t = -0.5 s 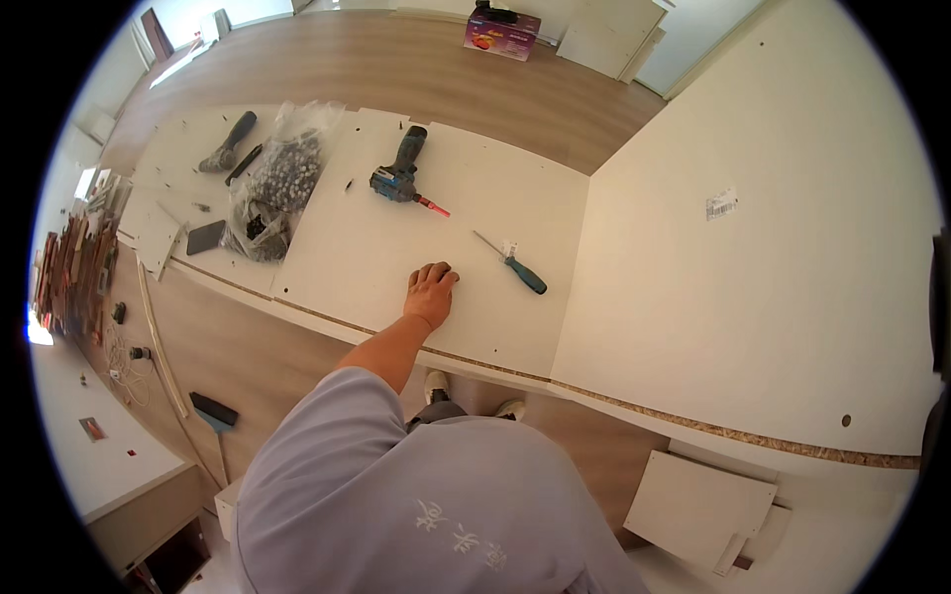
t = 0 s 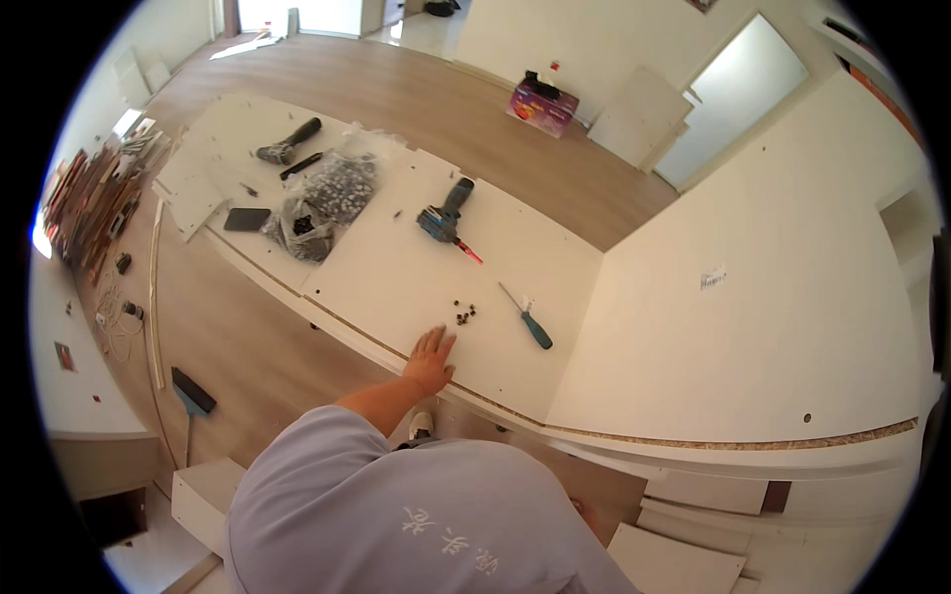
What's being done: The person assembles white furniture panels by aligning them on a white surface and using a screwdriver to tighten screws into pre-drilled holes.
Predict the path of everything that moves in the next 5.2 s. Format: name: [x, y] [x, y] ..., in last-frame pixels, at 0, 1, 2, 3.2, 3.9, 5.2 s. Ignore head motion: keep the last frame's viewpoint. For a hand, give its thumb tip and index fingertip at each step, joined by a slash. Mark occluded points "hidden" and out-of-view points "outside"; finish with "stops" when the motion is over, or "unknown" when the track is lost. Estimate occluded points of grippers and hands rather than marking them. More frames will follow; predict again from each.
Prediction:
left hand: [449, 368]/[453, 336] [413, 398]/[420, 365] [466, 484]/[462, 473] [489, 422]/[489, 415] [456, 324]/[445, 315] [453, 339]/[453, 333]
right hand: [563, 499]/[561, 497] [541, 525]/[543, 519] [530, 577]/[530, 574] [540, 549]/[536, 546] [515, 552]/[514, 550] [523, 534]/[522, 531]

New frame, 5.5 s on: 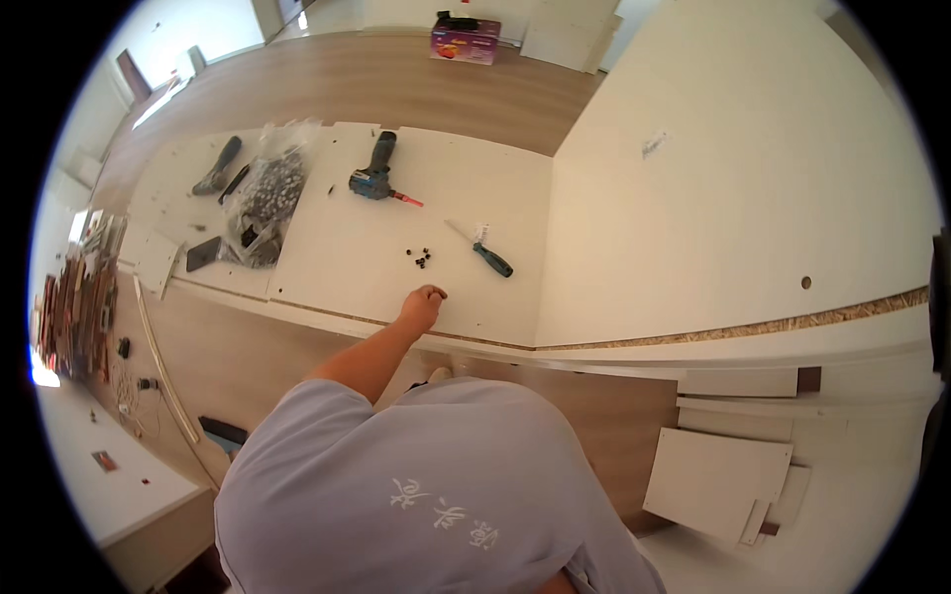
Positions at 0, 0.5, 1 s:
left hand: [440, 298]/[443, 297] [427, 294]/[422, 270] [421, 295]/[418, 291]
right hand: [563, 466]/[561, 463] [545, 471]/[543, 468] [505, 490]/[505, 486]

